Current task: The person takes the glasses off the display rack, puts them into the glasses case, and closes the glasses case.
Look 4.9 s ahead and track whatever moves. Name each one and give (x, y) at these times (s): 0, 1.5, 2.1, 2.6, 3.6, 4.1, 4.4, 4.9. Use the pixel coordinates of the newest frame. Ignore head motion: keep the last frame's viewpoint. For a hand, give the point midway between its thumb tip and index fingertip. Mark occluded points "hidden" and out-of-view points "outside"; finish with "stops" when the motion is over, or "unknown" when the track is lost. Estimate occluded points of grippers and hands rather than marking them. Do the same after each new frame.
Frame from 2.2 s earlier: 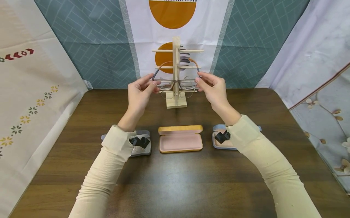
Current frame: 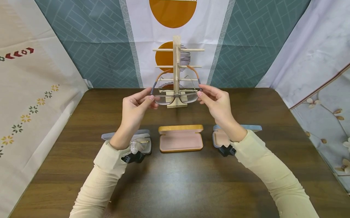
dark-framed glasses with orange temple tips: (177, 96) (177, 111) (178, 115) (178, 116) (178, 119) stops
left hand: (151, 91) (154, 107) (156, 111) (156, 113) (157, 116) (158, 117) stops
right hand: (197, 89) (198, 104) (198, 108) (198, 109) (198, 111) stops

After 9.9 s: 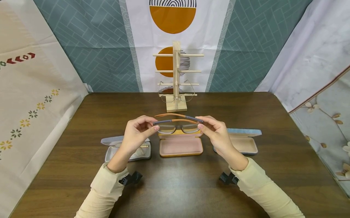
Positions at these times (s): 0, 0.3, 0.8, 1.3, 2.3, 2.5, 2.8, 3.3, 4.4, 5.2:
dark-framed glasses with orange temple tips: (178, 126) (178, 126) (178, 127) (179, 129) (181, 137) (181, 138) (181, 139) (182, 143) (182, 145) (182, 146)
left hand: (156, 125) (154, 120) (157, 125) (157, 128) (160, 137) (161, 138) (162, 139) (162, 142) (163, 145) (164, 146)
right hand: (195, 122) (195, 122) (195, 123) (195, 125) (197, 132) (196, 134) (197, 136) (196, 139) (197, 143) (197, 144)

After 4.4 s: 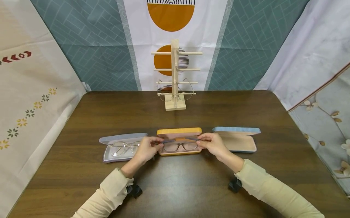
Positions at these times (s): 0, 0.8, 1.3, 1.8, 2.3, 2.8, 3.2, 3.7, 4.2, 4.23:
left hand: (162, 144) (163, 145) (162, 145) (159, 141) (158, 130) (160, 129) (161, 132) (162, 138) (161, 143) (161, 143)
right hand: (196, 141) (196, 143) (197, 141) (201, 138) (198, 129) (195, 128) (195, 130) (195, 136) (196, 140) (196, 141)

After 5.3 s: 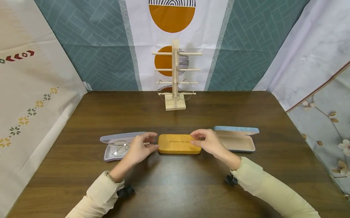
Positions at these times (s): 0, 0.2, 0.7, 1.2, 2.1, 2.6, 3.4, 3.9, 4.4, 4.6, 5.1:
gray glasses case: (125, 147) (125, 147) (125, 147) (125, 147) (125, 147) (127, 147) (128, 148) (127, 150) (133, 152) stops
left hand: (156, 142) (153, 140) (140, 136) (125, 131) (103, 130) (106, 137) (107, 145) (106, 149) (112, 137) (118, 136) (128, 130)
right hand: (188, 139) (182, 138) (167, 135) (154, 132) (144, 133) (142, 135) (142, 143) (143, 149) (151, 140) (154, 139) (162, 132)

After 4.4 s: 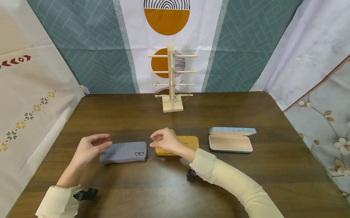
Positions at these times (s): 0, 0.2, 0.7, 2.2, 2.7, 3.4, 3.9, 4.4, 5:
left hand: (109, 139) (115, 138) (125, 132) (136, 106) (143, 99) (152, 94) stops
right hand: (148, 142) (151, 141) (159, 134) (189, 97) (190, 93) stops

